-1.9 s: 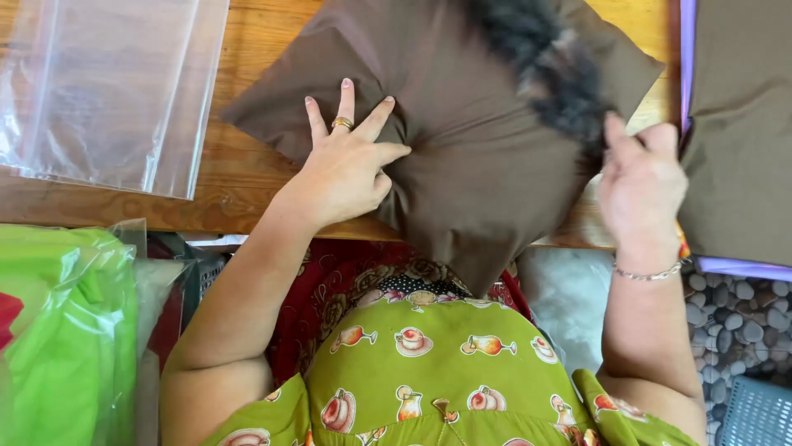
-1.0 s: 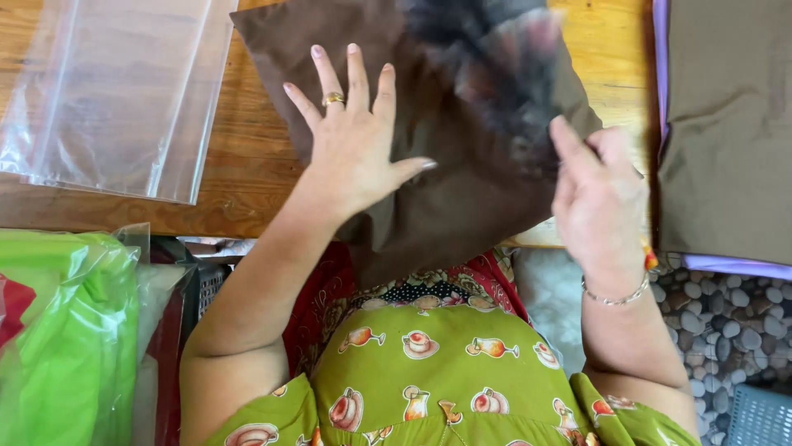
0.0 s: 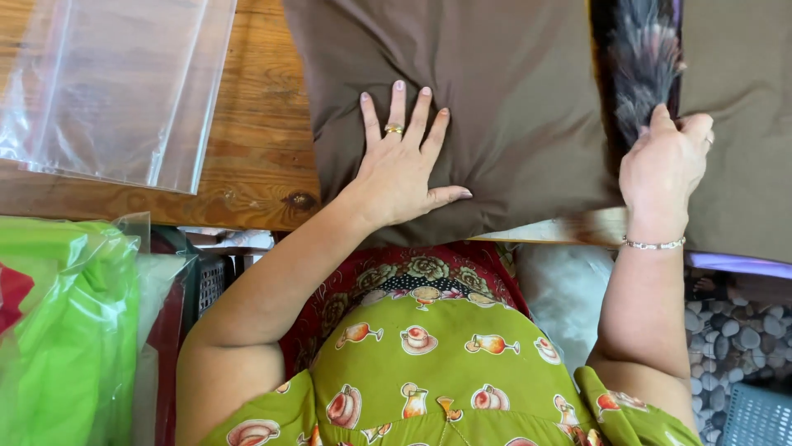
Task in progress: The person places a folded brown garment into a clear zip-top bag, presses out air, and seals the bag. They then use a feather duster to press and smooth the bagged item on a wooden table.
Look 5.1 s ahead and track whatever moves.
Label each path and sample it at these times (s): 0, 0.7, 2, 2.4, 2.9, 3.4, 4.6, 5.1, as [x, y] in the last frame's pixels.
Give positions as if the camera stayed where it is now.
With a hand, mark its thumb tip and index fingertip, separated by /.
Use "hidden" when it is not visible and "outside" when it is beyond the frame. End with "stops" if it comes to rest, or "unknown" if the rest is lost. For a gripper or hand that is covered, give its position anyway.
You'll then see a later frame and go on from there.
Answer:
brown fabric cushion: [452, 87] [477, 86] [496, 88] [496, 88] [496, 88] [496, 88] [496, 88] [521, 95]
clear zip-top bag: [114, 81] [114, 88] [363, 99] [355, 91] [292, 87] [296, 76] [324, 73] [314, 58]
left hand: [469, 193]/[444, 110] [216, 89]/[172, 67] [380, 171]/[436, 138] [213, 139]/[229, 69] [399, 167]/[365, 85] [283, 42]/outside [360, 84]/[387, 87] [445, 101]/[416, 63]
right hand: [648, 133]/[658, 110] [548, 147]/[569, 113] [498, 66]/[491, 45] [427, 165]/[457, 182] [417, 126]/[441, 120] [441, 86]/[448, 116] [447, 116]/[451, 119] [509, 34]/outside

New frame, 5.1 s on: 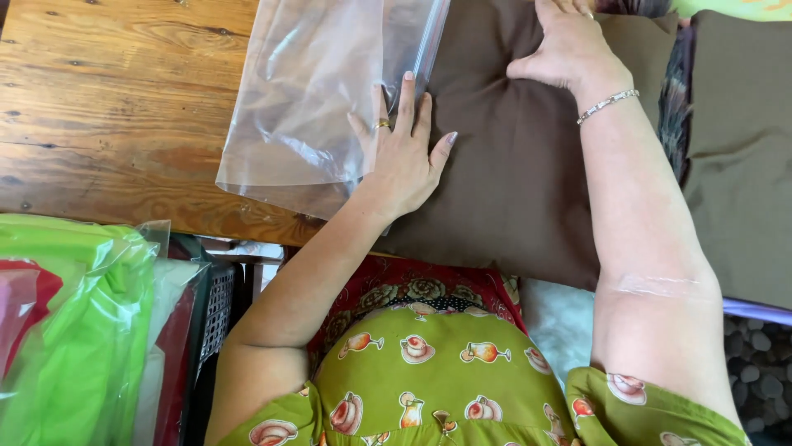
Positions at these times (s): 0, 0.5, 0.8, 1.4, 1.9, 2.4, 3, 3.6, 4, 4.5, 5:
brown fabric cushion: [526, 130] [524, 153] [525, 205] [580, 172] [514, 210] [507, 205] [518, 192] [540, 174] [523, 157] [511, 120] [505, 116]
clear zip-top bag: [328, 93] [317, 104] [324, 114] [321, 115] [344, 98] [319, 107] [340, 110] [383, 101] [341, 85] [345, 58] [334, 50]
left hand: [451, 133]/[426, 96] [401, 119]/[406, 89] [392, 115]/[403, 89] [374, 117]/[375, 95] [403, 137]/[397, 119] [375, 124]/[417, 85] [399, 165]/[433, 143] [421, 159]/[431, 122] [468, 133]/[456, 69] [470, 141]/[473, 91] [439, 124]/[429, 83]
right hand: [516, 73]/outside [511, 114]/[542, 79] [456, 281]/[498, 207] [623, 177]/[620, 107] [555, 197]/[480, 183] [460, 172]/[436, 175] [508, 139]/[491, 117] [537, 132]/[515, 101] [504, 115]/[513, 55] [492, 70]/[498, 56] [555, 92]/[604, 34]

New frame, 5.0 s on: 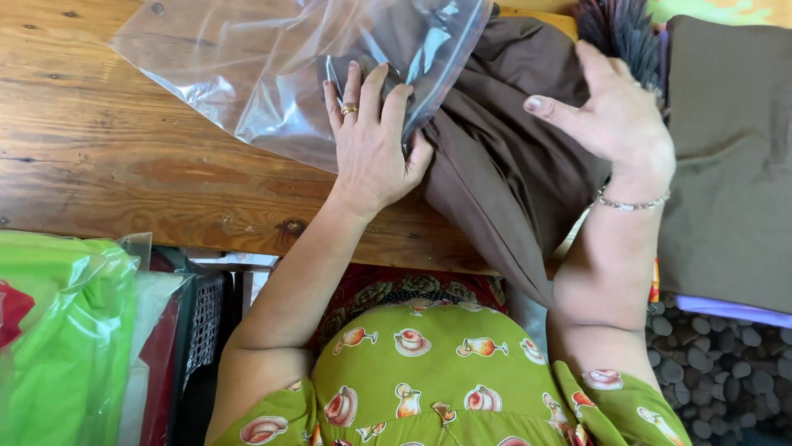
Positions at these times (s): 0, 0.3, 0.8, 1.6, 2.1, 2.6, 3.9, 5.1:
brown fabric cushion: [483, 124] [470, 114] [466, 115] [492, 133] [482, 137] [469, 114] [421, 111] [388, 97]
clear zip-top bag: [309, 62] [294, 67] [294, 65] [285, 118] [283, 112] [314, 85] [257, 79] hidden
left hand: [418, 133]/[407, 93] [404, 145]/[396, 107] [413, 132]/[406, 87] [430, 39]/[394, 3] [439, 47]/[423, 23] [493, 43]/outside [456, 140]/[405, 60] unknown
right hand: [530, 101]/[579, 42] [549, 80]/[566, 55] [468, 184]/[462, 125] [556, 146]/[530, 152] [527, 155]/[505, 168] [501, 153]/[491, 120] [511, 91]/[519, 49] [428, 177]/[471, 97]

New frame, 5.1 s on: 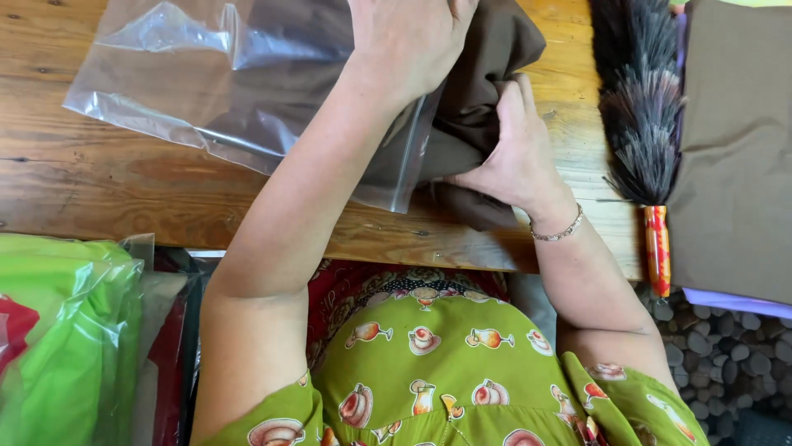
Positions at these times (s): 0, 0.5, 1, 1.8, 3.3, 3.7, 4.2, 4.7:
brown fabric cushion: [396, 93] [378, 89] [367, 71] [418, 78] [400, 112] [344, 111] [458, 103] [385, 97]
clear zip-top bag: hidden [263, 71] [321, 57] [349, 72] [364, 112] [326, 111] [464, 109] [391, 98]
right hand: [437, 176]/[483, 93] [457, 145]/[486, 143] [466, 130]/[478, 132] [538, 82]/[550, 91] [540, 80]/[536, 56] [555, 55]/[473, 49] [713, 30]/[617, 67] [573, 63]/[556, 41]

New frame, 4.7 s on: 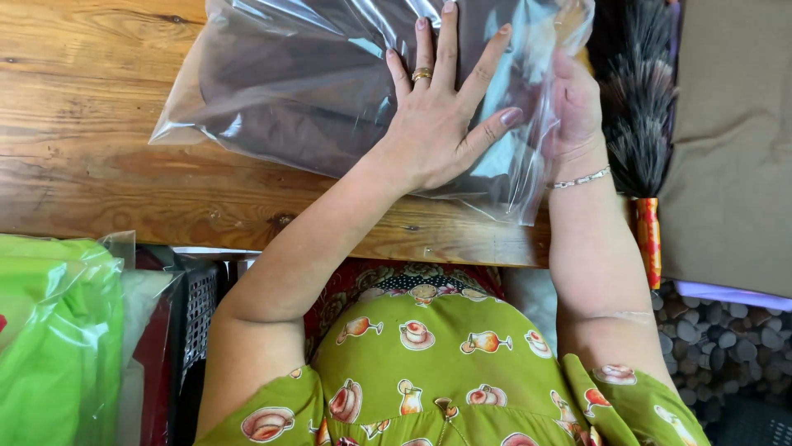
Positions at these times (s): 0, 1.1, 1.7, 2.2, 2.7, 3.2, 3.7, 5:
brown fabric cushion: [371, 87] [417, 109] [406, 105] [379, 92] [372, 93] [377, 118] [374, 117] [396, 131]
clear zip-top bag: [377, 87] [448, 108] [436, 111] [416, 92] [403, 94] [395, 124] [387, 118] [416, 132]
left hand: [512, 111]/[501, 32] [488, 114]/[484, 27] [473, 124]/[430, 35] [482, 99]/[438, 10] [462, 126]/[425, 38] [486, 72]/outside [494, 105]/[481, 16] outside
right hand: [564, 50]/[547, 27] [572, 37]/[564, 17] [608, 58]/[607, 61] [597, 40]/[521, 69] [569, 65]/[553, 80] [600, 33]/[536, 30] [489, 56]/[500, 26] [467, 249]/[481, 170]

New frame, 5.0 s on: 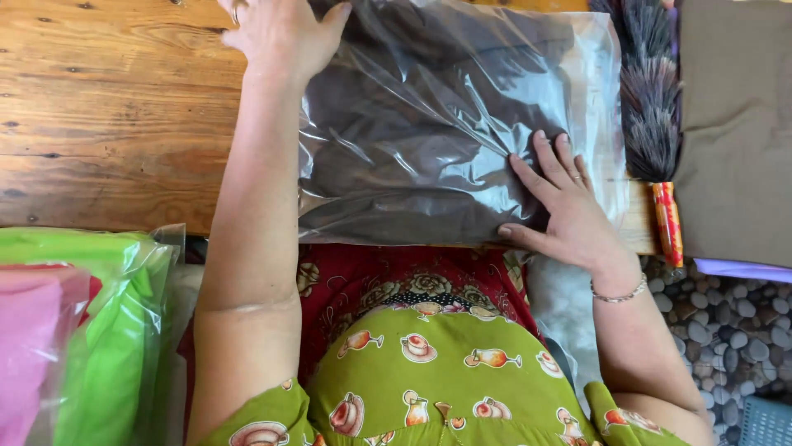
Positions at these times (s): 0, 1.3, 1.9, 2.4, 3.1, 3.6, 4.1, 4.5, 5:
brown fabric cushion: [433, 124] [460, 126] [465, 128] [462, 121] [459, 113] [464, 121] [465, 122] [458, 113] [462, 105]
clear zip-top bag: [452, 124] [475, 126] [483, 129] [480, 121] [476, 112] [481, 120] [486, 118] [478, 113] [479, 107]
left hand: [347, 5]/outside [461, 160]/[438, 100] [443, 155]/[427, 95] unknown
right hand: [503, 231]/[512, 156] [477, 87]/[509, 36] [454, 204]/[466, 147] unknown

